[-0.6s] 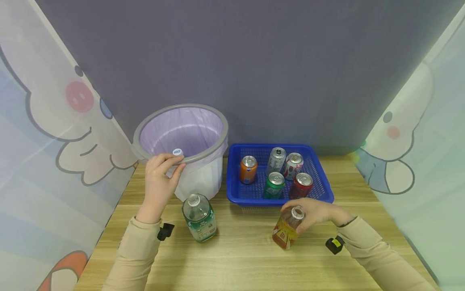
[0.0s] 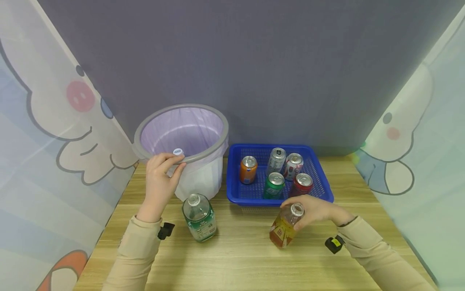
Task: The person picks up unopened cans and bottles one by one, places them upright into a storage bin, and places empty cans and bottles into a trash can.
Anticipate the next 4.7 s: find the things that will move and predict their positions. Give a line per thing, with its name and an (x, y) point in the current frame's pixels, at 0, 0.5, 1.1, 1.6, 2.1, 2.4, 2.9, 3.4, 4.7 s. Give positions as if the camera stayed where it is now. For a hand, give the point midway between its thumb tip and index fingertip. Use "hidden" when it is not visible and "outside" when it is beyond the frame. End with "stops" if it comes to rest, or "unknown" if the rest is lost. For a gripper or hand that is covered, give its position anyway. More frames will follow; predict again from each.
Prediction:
iced tea bottle with red and yellow label: (286, 226) (279, 222) (270, 214) (269, 210) (267, 196) (267, 183) (266, 173) (265, 163) hidden
right hand: (290, 223) (285, 218) (277, 211) (277, 205) (277, 192) (278, 180) (280, 173) (281, 162) unknown

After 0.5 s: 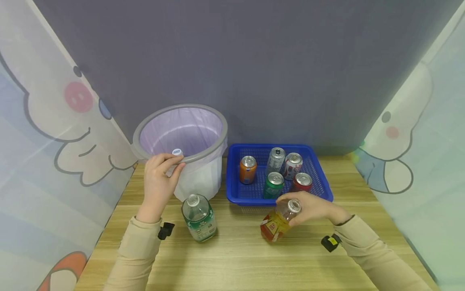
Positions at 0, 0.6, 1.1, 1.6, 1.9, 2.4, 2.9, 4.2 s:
iced tea bottle with red and yellow label: (279, 222) (270, 214) (268, 210) (266, 196) (267, 183) (266, 173) (264, 163) hidden
right hand: (284, 218) (277, 211) (277, 204) (276, 192) (277, 180) (280, 173) (281, 162) unknown

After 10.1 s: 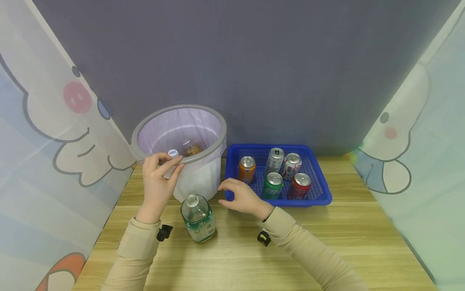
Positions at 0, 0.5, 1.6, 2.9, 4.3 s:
right hand: (216, 199) (204, 210) (190, 215) (187, 223) (196, 217)

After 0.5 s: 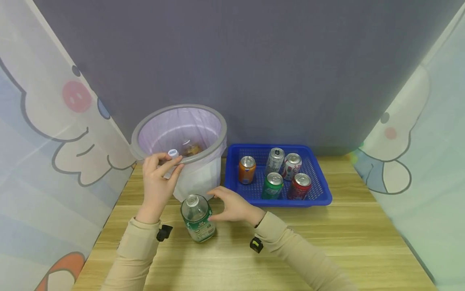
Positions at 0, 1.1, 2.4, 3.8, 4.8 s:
large clear bottle with green label: (198, 219) (196, 218) (195, 223) (203, 220) (218, 208)
right hand: (204, 210) (190, 215) (187, 223) (196, 217) (219, 199)

